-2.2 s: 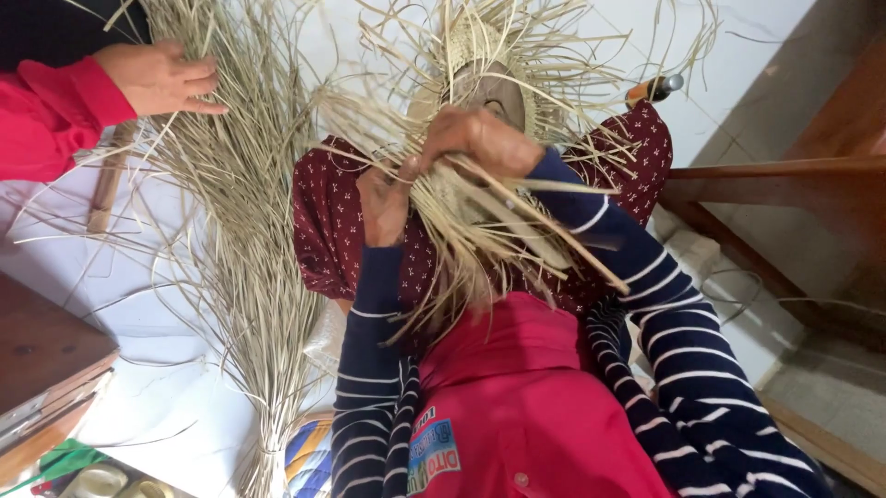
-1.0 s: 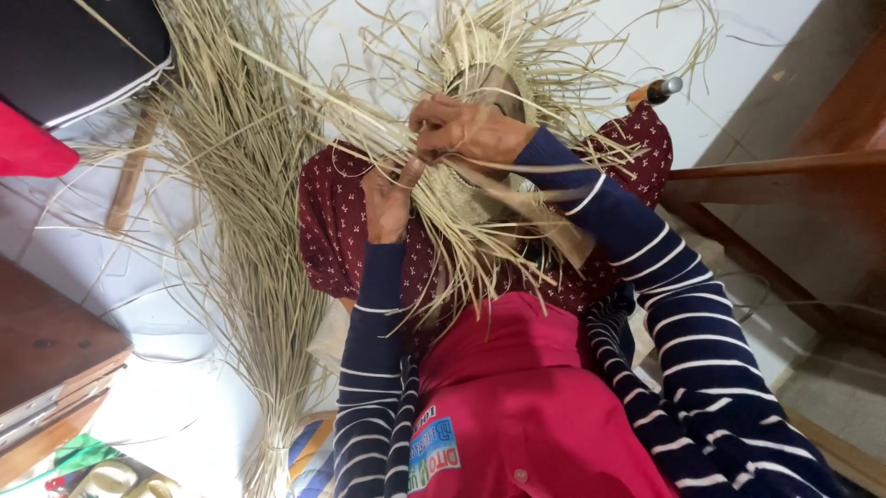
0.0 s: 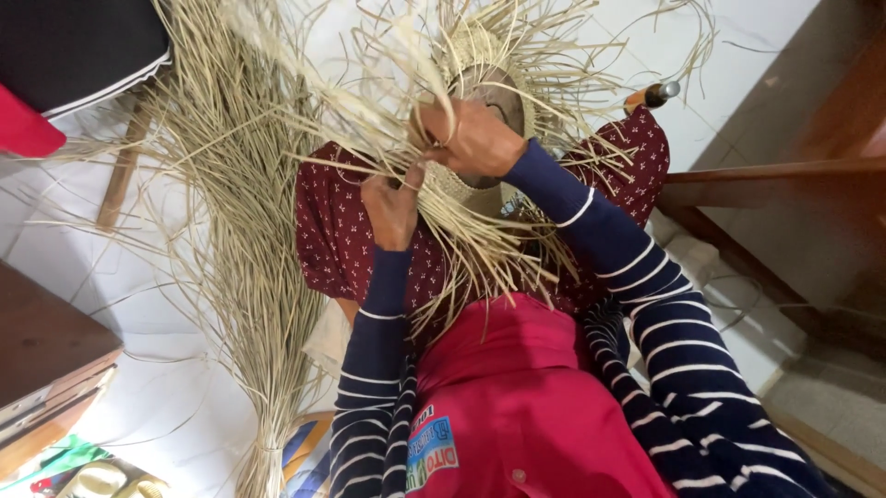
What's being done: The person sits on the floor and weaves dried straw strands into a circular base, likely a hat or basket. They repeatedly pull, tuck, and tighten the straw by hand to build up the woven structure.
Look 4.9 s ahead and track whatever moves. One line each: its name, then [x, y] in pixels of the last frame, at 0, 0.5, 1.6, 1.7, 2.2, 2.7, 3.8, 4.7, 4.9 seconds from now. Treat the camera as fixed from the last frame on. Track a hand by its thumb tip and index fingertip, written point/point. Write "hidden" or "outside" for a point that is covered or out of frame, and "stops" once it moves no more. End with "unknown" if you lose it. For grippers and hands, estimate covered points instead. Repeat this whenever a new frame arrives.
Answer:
left hand: [417, 168]/[403, 190] [429, 163]/[423, 155] [426, 166]/[412, 150] [429, 163]/[420, 154] [428, 161]/[419, 143] [440, 146]/[424, 135] [437, 147]/[394, 158] [402, 211]/[395, 184] [409, 205]/[395, 183]
right hand: [422, 153]/[422, 130] [430, 162]/[422, 160] [440, 172]/[434, 169] [429, 159]/[429, 153] [446, 158]/[440, 165] [436, 127]/[418, 127] [447, 232]/[435, 249] [518, 235]/[504, 250] [496, 229]/[476, 214]

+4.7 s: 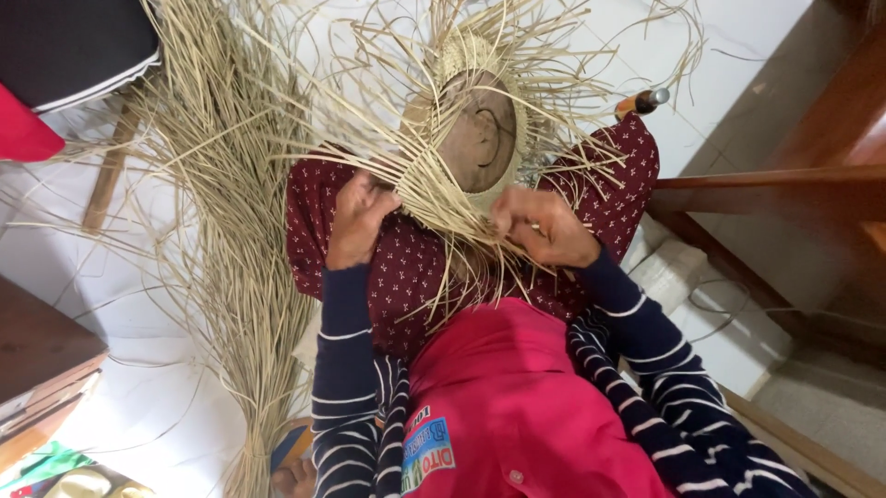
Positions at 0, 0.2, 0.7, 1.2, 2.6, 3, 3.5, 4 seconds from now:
left hand: [396, 202]/[389, 176] [403, 196]/[389, 174] [402, 178]/[398, 184] [403, 177]/[399, 177] [409, 167]/[407, 167] [410, 172]/[407, 168] [411, 175]/[415, 193] [417, 175]/[414, 173]
right hand: [512, 225]/[498, 240] [491, 217]/[471, 202] [519, 269]/[505, 273] [506, 219]/[483, 218] [434, 168]/[417, 154] [430, 167]/[421, 174] [484, 217]/[484, 219] [666, 311]/[660, 310]

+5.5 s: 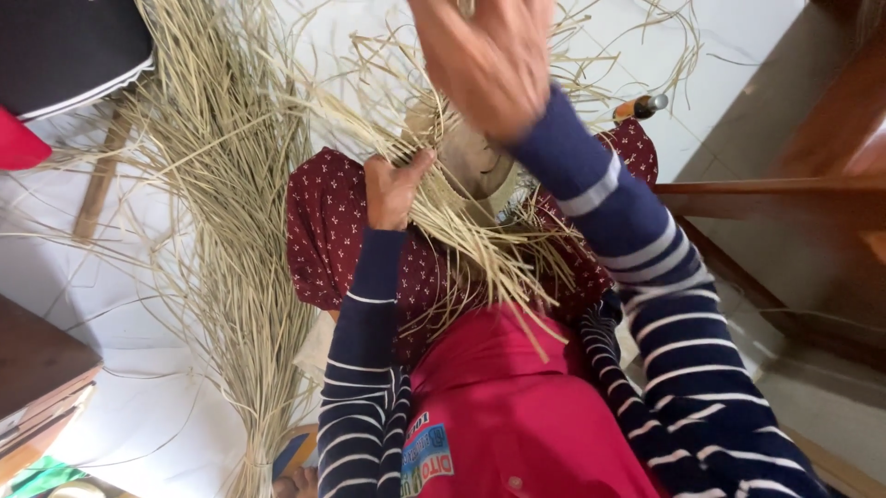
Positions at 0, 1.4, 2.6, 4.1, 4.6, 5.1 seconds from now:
left hand: [430, 151]/[405, 191] [450, 159]/[398, 144] [397, 190]/[396, 186] [393, 184]/[396, 188] [398, 184]/[402, 190] [409, 182]/[412, 178]
right hand: [441, 28]/[416, 16] [385, 236]/[379, 238] [451, 170]/[413, 185] [386, 182]/[391, 182] [410, 195]/[400, 193] [410, 188]/[418, 182]

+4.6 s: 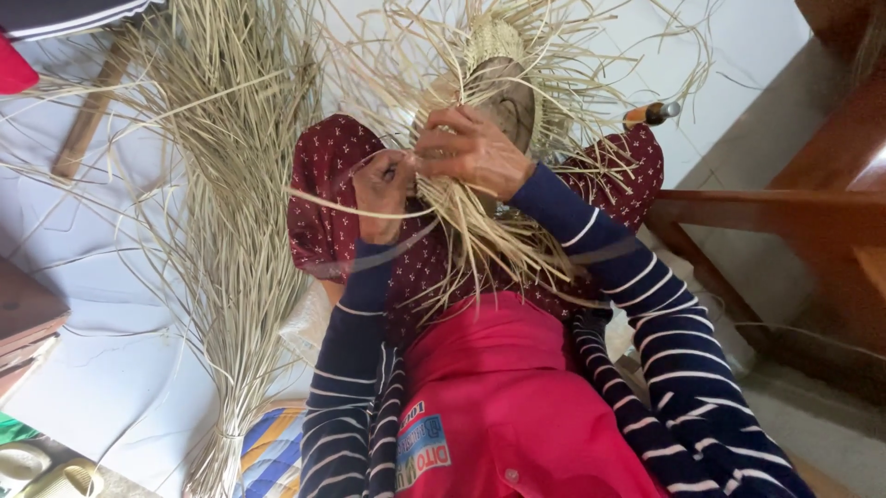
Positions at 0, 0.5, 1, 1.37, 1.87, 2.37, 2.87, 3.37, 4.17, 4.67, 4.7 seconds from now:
partly woven straw hat on a round form: [487, 122] [499, 123] [505, 125] [506, 128] [501, 127] [502, 128] [509, 130] stops
left hand: [415, 157]/[417, 165] [427, 155]/[431, 152] [428, 159]/[427, 145] [437, 156]/[426, 170] [431, 155]/[432, 165] [432, 155]/[433, 150] [450, 148]/[437, 148] [445, 154]/[433, 145] [450, 142]/[437, 170] [459, 151]/[449, 160] [456, 151]/[443, 164]
right hand: [426, 170]/[416, 166] [427, 162]/[436, 157] [436, 127]/[432, 138] [440, 163]/[436, 157] [440, 166]/[442, 157] [433, 118]/[436, 126] [485, 176]/[457, 135] [452, 133]/[449, 141] [446, 132]/[452, 131] [454, 145]/[462, 146] [449, 138]/[461, 142]

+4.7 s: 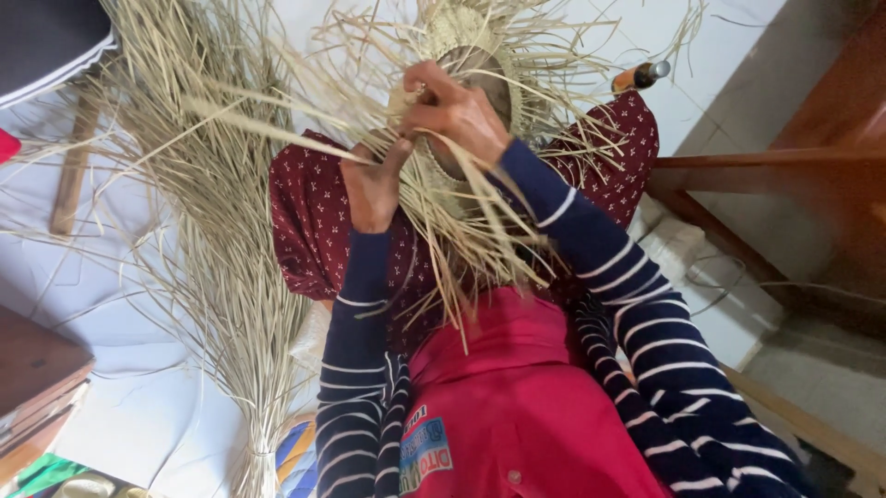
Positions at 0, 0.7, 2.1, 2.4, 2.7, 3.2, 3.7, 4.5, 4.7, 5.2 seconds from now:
left hand: [411, 139]/[401, 154] [407, 131]/[392, 171] [413, 133]/[404, 155] [414, 131]/[396, 154] [413, 132]/[367, 141] [417, 127]/[392, 159] [423, 119]/[390, 158] [419, 132]/[398, 136] stops
right hand: [400, 126]/[412, 129] [402, 128]/[407, 128] [425, 130]/[412, 119] [411, 120]/[422, 114] [459, 150]/[459, 159] [442, 106]/[434, 101] [443, 115]/[432, 110] [448, 121]/[448, 119] [452, 121]/[453, 118] [449, 141]/[454, 136]

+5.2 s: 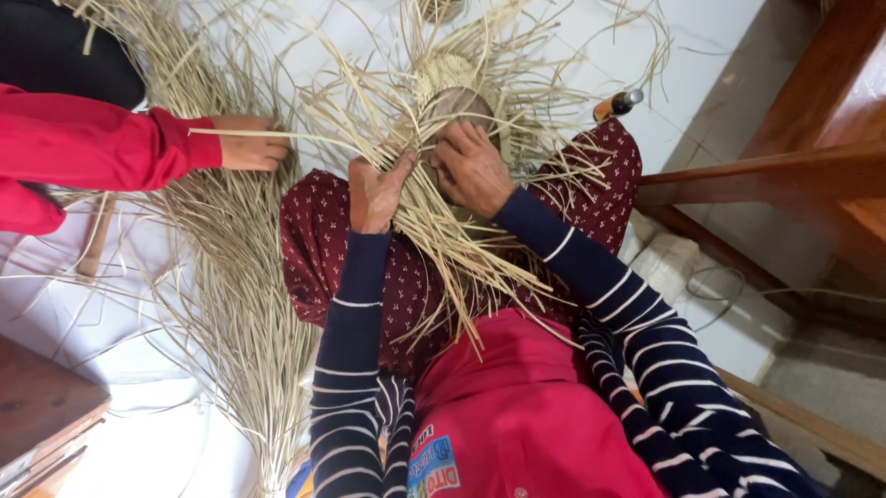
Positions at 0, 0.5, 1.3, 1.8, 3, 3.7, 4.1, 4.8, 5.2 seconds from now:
partly woven straw hat on a round form: [455, 147] [451, 144] [453, 138] [458, 138] [448, 138] [432, 140] [430, 135] [436, 130] [440, 133]
left hand: [409, 165]/[394, 166] [417, 152]/[397, 177] [412, 150]/[412, 168] [375, 171]/[377, 176] [380, 191]/[372, 185] [369, 184]/[368, 195] [363, 193]/[368, 186] [374, 178]/[377, 188] [376, 175]/[375, 182]
right hand: [439, 169]/[443, 164] [378, 77]/[373, 77] [415, 147]/[412, 139] [425, 150]/[424, 157] [360, 263]/[358, 275] [418, 187]/[368, 178] [375, 140]/[365, 143] [372, 156]/[380, 154] [361, 147]/[371, 141]

